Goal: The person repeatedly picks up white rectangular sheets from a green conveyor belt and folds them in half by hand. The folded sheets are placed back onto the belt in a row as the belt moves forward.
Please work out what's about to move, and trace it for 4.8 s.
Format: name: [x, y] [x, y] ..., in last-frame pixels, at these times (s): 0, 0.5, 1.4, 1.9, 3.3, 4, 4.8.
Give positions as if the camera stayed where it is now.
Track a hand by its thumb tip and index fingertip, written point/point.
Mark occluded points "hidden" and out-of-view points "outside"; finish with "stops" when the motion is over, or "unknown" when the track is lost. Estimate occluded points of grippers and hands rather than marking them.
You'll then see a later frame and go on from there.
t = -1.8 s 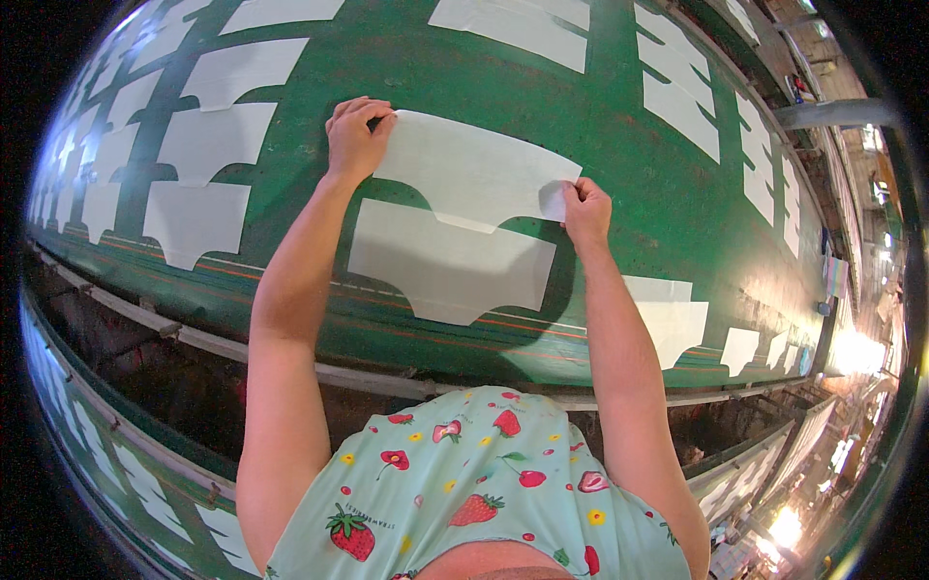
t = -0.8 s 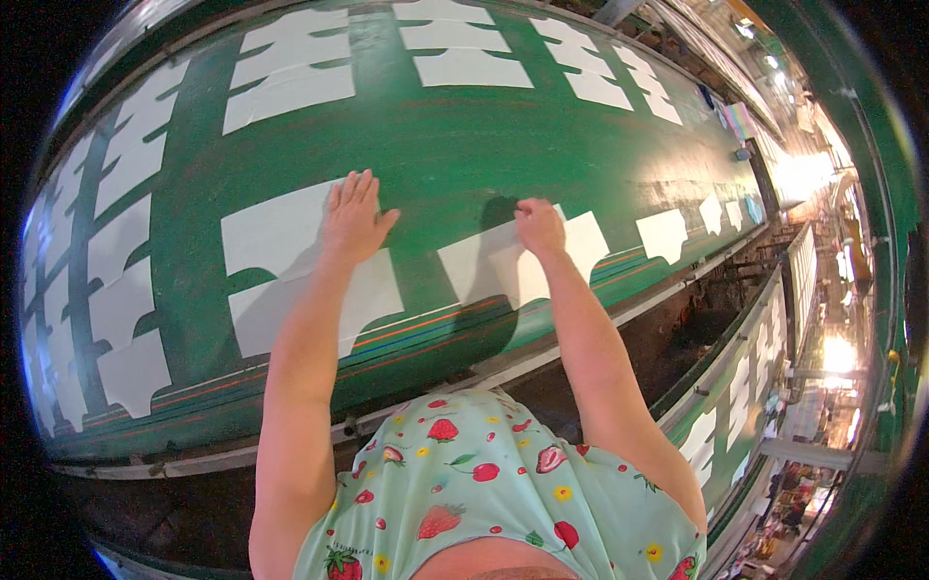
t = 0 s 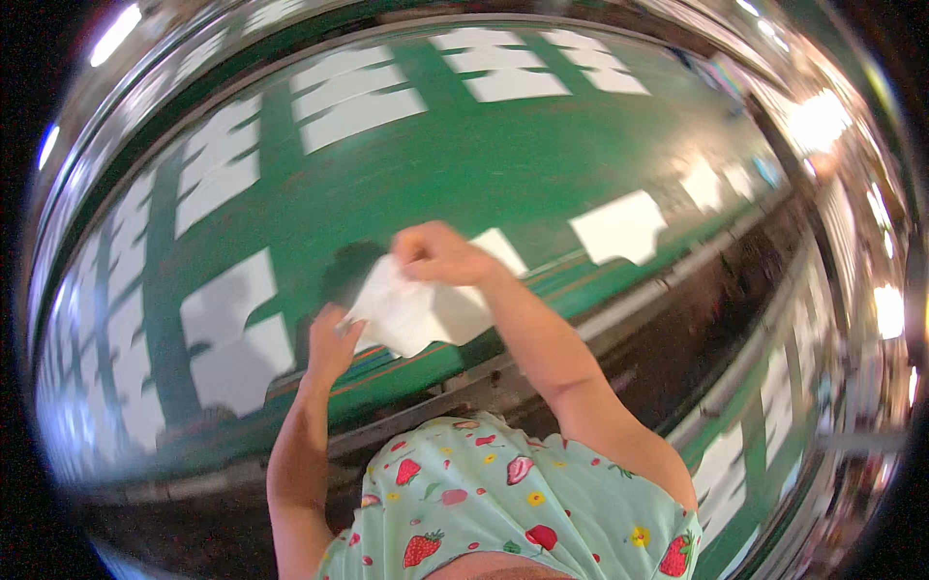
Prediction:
white fabric panel: [398, 309] [265, 314] [217, 253] stops
small stack of white fabric panels: [472, 290] [472, 290] [472, 290] [472, 290] [450, 302] [461, 310] [625, 227]
left hand: [358, 326]/[349, 310] [217, 327]/[220, 327] [185, 258]/[184, 259] [214, 243]/[191, 237] [396, 320]/[356, 308] [426, 320]/[401, 285] [566, 222]/[556, 220]
right hand: [405, 278]/[415, 270] [336, 256]/[326, 255] [274, 219]/[268, 207] [275, 223]/[269, 213] [491, 255]/[499, 251] [510, 292]/[511, 285] [652, 194]/[650, 186]

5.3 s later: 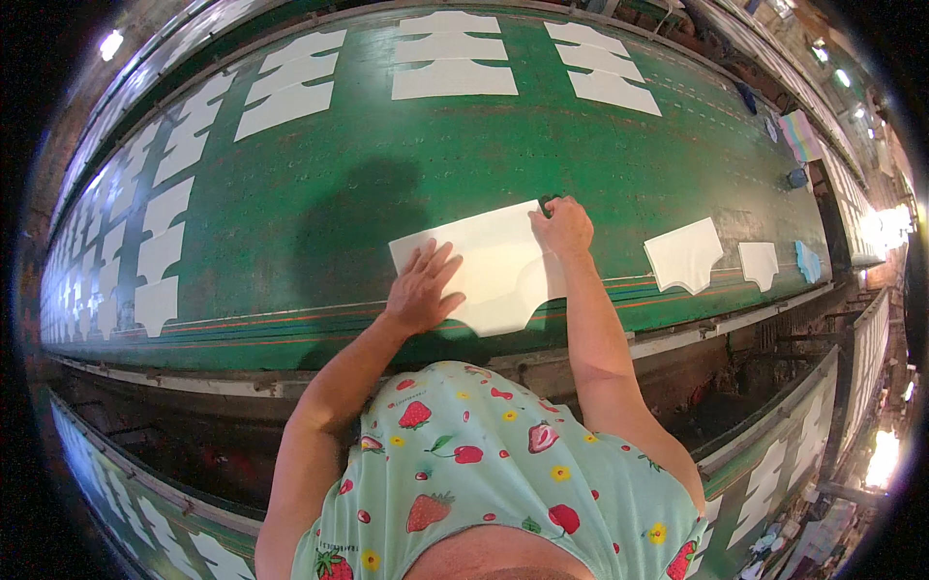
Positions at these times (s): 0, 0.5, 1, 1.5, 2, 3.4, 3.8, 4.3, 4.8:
white fabric panel: hidden [487, 267] [469, 270] [325, 340] [247, 316] [266, 284] stops
left hand: [456, 293]/[454, 255] [460, 292]/[453, 252] [453, 260]/[445, 229] [289, 332]/[289, 323] [213, 303]/[213, 303] [282, 297]/[262, 260] [357, 295]/[342, 245] [366, 277]/[348, 234] [421, 288]/[400, 247]
right hand: [537, 215]/[549, 211] [546, 214]/[551, 215] [528, 256]/[540, 249] [447, 338]/[453, 325] [336, 289]/[329, 280] [349, 260]/[349, 247] [356, 249]/[357, 242] [543, 221]/[545, 215] [521, 217]/[528, 218]

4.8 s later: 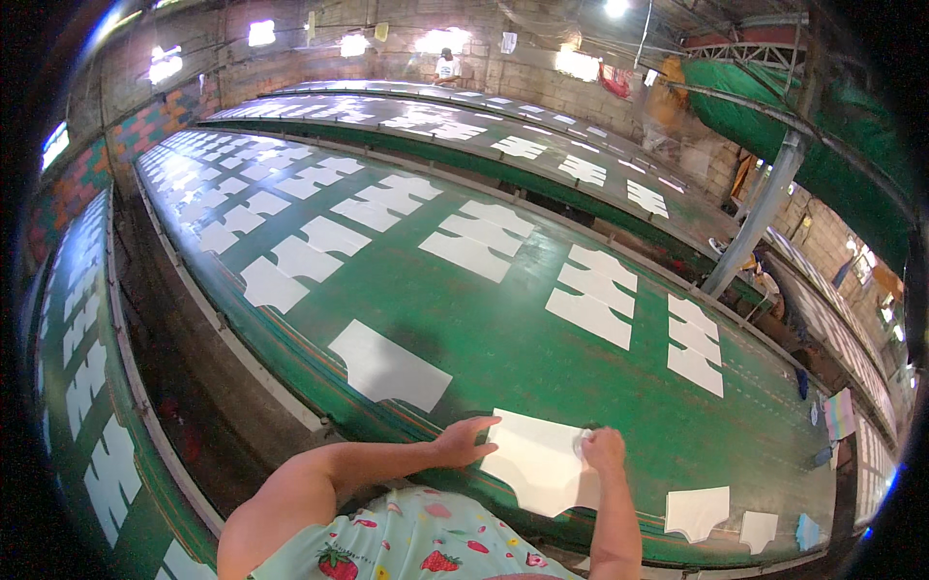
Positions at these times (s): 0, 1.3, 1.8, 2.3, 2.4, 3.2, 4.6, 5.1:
white fabric panel: [540, 460] [374, 376] [414, 333] [416, 330] [418, 331] [419, 323] stops
white fabric panel: hidden [543, 465] [543, 465] [543, 465] [543, 465] [543, 465] [536, 454] [433, 350]
left hand: [496, 451]/[498, 415] [337, 336]/[337, 336] [381, 301]/[379, 299] [381, 299]/[382, 294] [381, 300]/[384, 294] [469, 375]/[476, 342] [486, 426]/[488, 424] [393, 309]/[392, 315]
right hand: [587, 441]/[591, 445] [434, 400]/[435, 399] [479, 357]/[479, 363] [482, 356]/[481, 364] [482, 356]/[483, 365] [514, 371]/[510, 368] [589, 421]/[604, 421] [493, 370]/[494, 359]

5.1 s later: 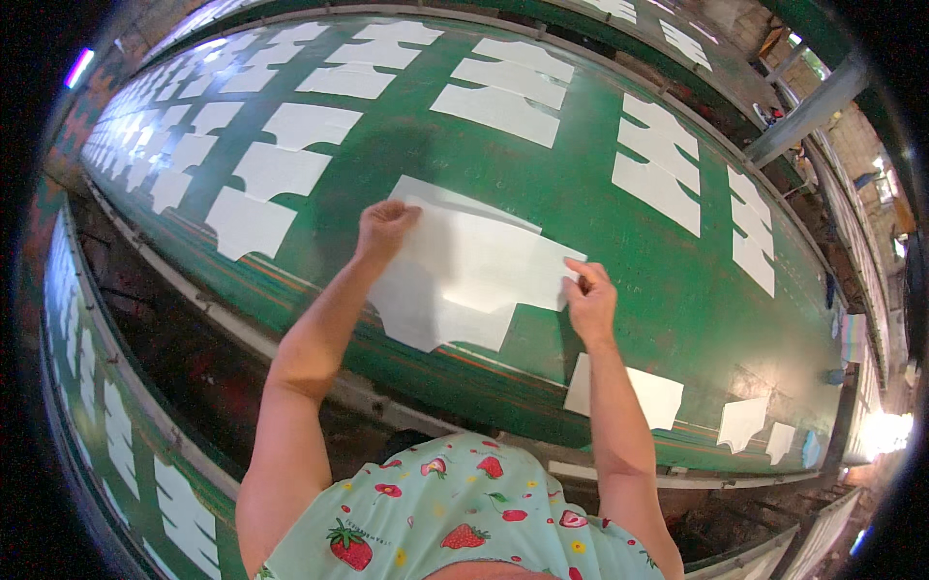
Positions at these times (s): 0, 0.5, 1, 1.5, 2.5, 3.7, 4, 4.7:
white fabric panel: [486, 261] [481, 180] [485, 173] [493, 172] [485, 167] stops
stack of white fabric panels: [634, 394] [634, 394] [634, 394] [634, 394] [634, 394] [618, 390] [615, 390] [633, 438]
left hand: [419, 211]/[419, 219] [424, 145]/[419, 144] [428, 139]/[424, 137] [510, 181]/[486, 146] [582, 290]/[591, 265] [565, 344]/[554, 310] [567, 344]/[553, 310] [611, 394]/[615, 388]
right hand: [568, 281]/[568, 266] [551, 210]/[551, 190] [556, 203]/[558, 184] [570, 254]/[586, 234] [571, 326]/[575, 307] [661, 384]/[667, 379] [662, 389]/[670, 384] [653, 428]/[650, 419]

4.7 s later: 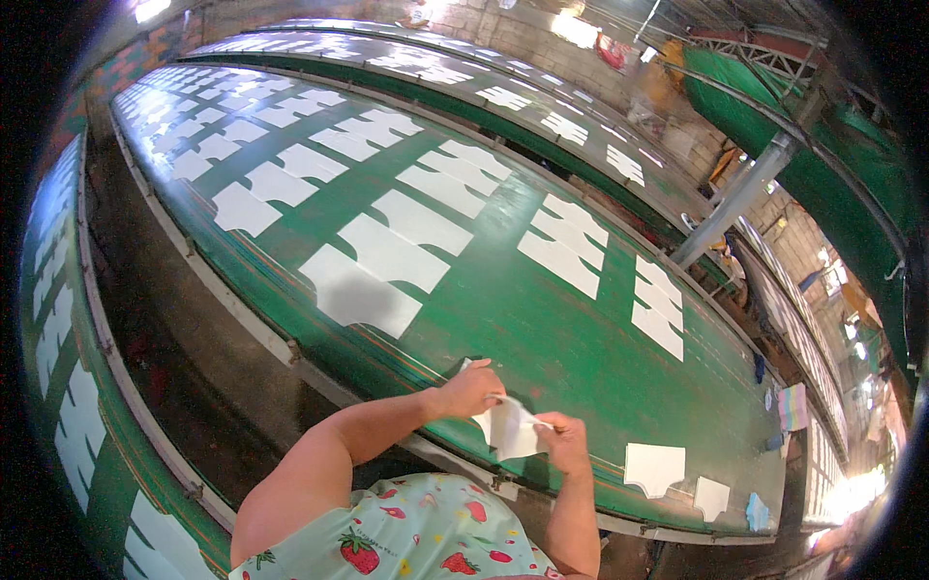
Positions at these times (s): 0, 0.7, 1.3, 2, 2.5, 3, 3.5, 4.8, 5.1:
stack of white fabric panels: [511, 426] [565, 429] [631, 480] stops
white fabric panel: hidden hidden hidden [597, 478] [612, 479] [536, 467] [514, 403] stops
left hand: [495, 402]/[499, 397] [514, 381]/[514, 379] [597, 483]/[615, 466] [596, 485]/[608, 470] [620, 475]/[628, 461] [521, 428]/[521, 427] [481, 355]/[477, 353] [481, 352]/[477, 349] [482, 346]/[477, 344]
right hand: [535, 429]/[532, 420] [605, 458]/[601, 450] [658, 480]/[661, 480] [651, 478]/[651, 480] [636, 495]/[642, 491] [612, 499]/[618, 493] [579, 420]/[583, 408] stops

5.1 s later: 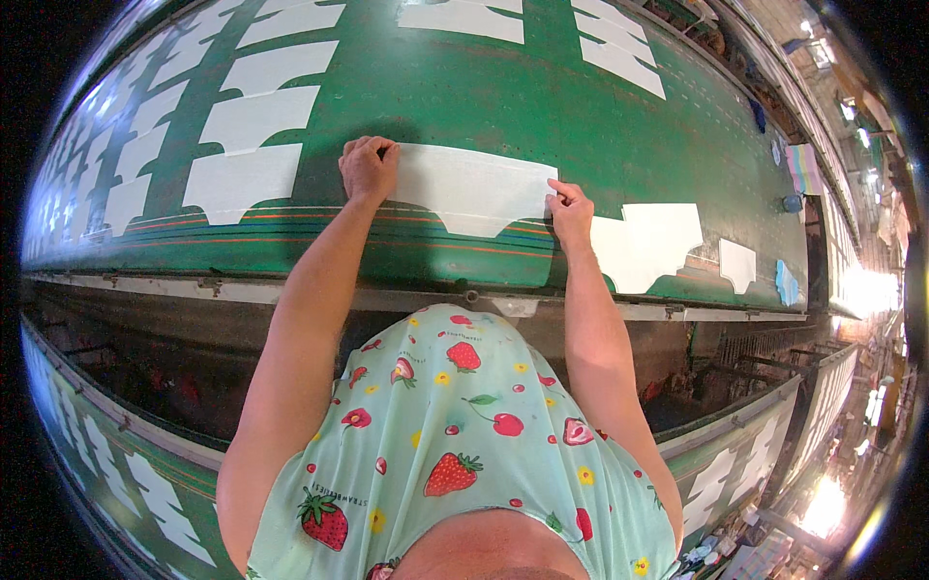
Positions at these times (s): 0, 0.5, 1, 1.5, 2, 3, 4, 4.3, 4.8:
white fabric panel: hidden hidden hidden hidden [606, 252] [616, 248] [486, 214] [475, 151] [476, 132]
left hand: [395, 148]/[390, 149] [393, 146]/[388, 146] [405, 153]/[391, 136] [524, 249]/[524, 196] [569, 211]/[570, 169] [611, 276]/[616, 240] [443, 171]/[440, 169] [405, 115]/[400, 118] [403, 95]/[398, 93]
right hand: [548, 198]/[549, 181] [547, 198]/[550, 181] [547, 198]/[550, 181] [546, 199]/[548, 182] [661, 237]/[661, 233] [666, 232]/[667, 234] [561, 208]/[566, 209] [545, 140]/[544, 142] [548, 127]/[552, 138]

